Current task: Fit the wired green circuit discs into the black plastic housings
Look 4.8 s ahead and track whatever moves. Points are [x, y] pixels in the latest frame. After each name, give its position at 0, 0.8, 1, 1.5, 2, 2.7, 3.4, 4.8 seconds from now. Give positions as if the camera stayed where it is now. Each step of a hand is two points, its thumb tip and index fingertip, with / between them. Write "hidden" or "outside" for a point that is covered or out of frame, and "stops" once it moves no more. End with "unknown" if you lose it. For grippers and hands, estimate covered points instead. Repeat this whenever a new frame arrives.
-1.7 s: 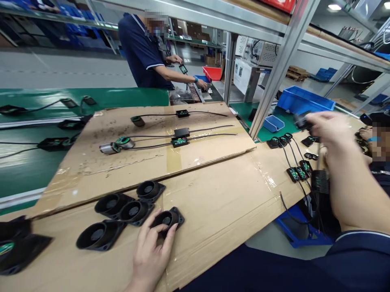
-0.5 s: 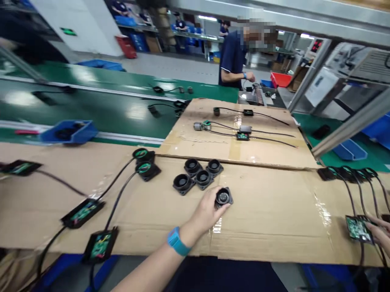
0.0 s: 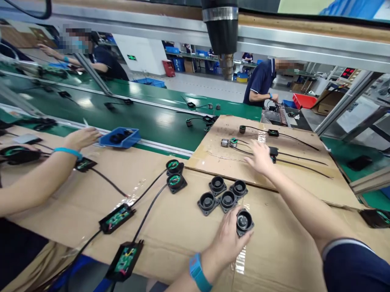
black plastic housing: [244, 221] [244, 224] [245, 226] [244, 230] [244, 227] [246, 236] [248, 235] [264, 231]
wired green circuit disc: [226, 143] [281, 225] [269, 229] [267, 222] [269, 222] [248, 233] [251, 235] [260, 219]
left hand: [248, 233]/[243, 208] [253, 234]/[244, 212] [252, 232]/[245, 212] [250, 236]/[243, 217] [251, 235]/[243, 217] [243, 238]/[247, 224] [251, 249]/[249, 220] [258, 258]/[253, 223]
right hand: [247, 159]/[248, 148] [278, 226]/[280, 222] [263, 223]/[267, 218] [262, 231]/[267, 215] [266, 229]/[267, 213] [244, 241]/[247, 223] [245, 245]/[245, 226] [306, 252]/[302, 228]

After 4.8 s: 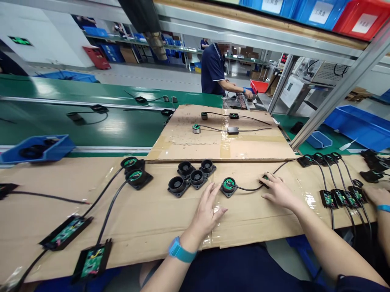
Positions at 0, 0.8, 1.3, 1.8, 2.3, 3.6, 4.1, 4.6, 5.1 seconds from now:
black plastic housing: [229, 188] [250, 192] hidden hidden hidden [297, 170] stops
wired green circuit disc: [229, 184] [255, 188] hidden hidden hidden [299, 167] stops
black plastic housing: [197, 178] [197, 178] [197, 178] [198, 177] [204, 184] [206, 193] [209, 198] stops
wired green circuit disc: [196, 128] [196, 128] [196, 128] [196, 128] [196, 129] [213, 188] [209, 195] stops
left hand: [225, 208]/[219, 185] [220, 207]/[215, 187] [223, 204]/[216, 189] [200, 186]/[198, 174] [203, 188]/[204, 182] [208, 197]/[206, 185] [208, 201]/[206, 187] [208, 204]/[205, 186] [209, 203]/[208, 189]
right hand: [263, 194]/[260, 180] [250, 197]/[248, 179] unknown

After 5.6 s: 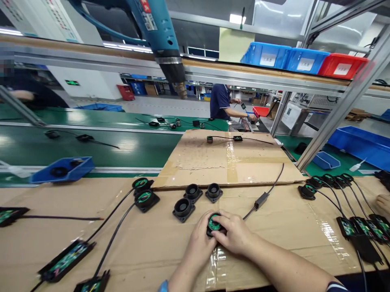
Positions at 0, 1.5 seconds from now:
black plastic housing: [214, 226] [271, 221]
wired green circuit disc: [214, 222] [270, 215]
left hand: [214, 231]/[216, 213] [217, 237]/[207, 213]
right hand: [214, 234]/[209, 220] [269, 221]/[269, 214]

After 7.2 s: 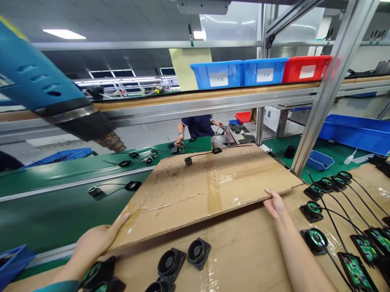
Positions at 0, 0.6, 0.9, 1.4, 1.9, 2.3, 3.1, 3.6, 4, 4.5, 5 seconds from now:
black plastic housing: [158, 287] [158, 287] [157, 291] [166, 290] [164, 284] [169, 291] outside outside outside outside outside
wired green circuit disc: [188, 161] [188, 161] [188, 161] [188, 159] [200, 185] [221, 289] outside outside outside outside outside
taped cardboard sheet: [210, 185] [220, 178] stops
left hand: [129, 217]/[116, 239] [149, 211]/[143, 220] [154, 283]/[151, 267] [159, 283]/[153, 267] [169, 277]/[150, 269] outside/[156, 288] outside outside outside outside outside
right hand: [265, 189]/[269, 188] [265, 193]/[267, 197] [227, 175]/[229, 177] [187, 163]/[187, 156] [204, 189]/[200, 180] [224, 291]/[221, 274] outside/[209, 286] outside outside outside outside

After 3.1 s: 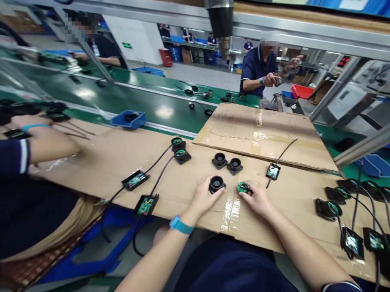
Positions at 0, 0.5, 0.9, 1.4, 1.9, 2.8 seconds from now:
black plastic housing: [216, 184] [218, 185] [218, 187] [223, 184] [223, 190] [220, 188]
wired green circuit disc: [243, 187] [215, 182] [215, 184] [222, 182] [222, 188] [225, 186]
left hand: [222, 187]/[217, 177] [215, 187]/[215, 176] [215, 189]/[217, 177] [219, 197]/[211, 173] [200, 188]/[203, 173] [225, 194]/[222, 182]
right hand: [240, 192]/[239, 183] [213, 186]/[214, 174] [213, 191]/[214, 183] [219, 187]/[219, 179] [218, 195]/[220, 186] [269, 219]/[273, 204]

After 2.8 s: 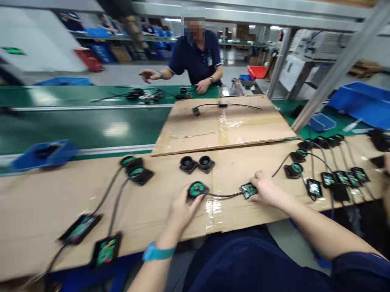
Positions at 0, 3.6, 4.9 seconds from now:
black plastic housing: [197, 191] hidden [263, 149]
wired green circuit disc: [196, 189] hidden [263, 146]
black plastic housing: [188, 165] [188, 165] [200, 180]
wired green circuit disc: [196, 111] [196, 111] [210, 173]
right hand: [250, 201]/[250, 186] [190, 113]/[192, 109] [200, 177]/[205, 159]

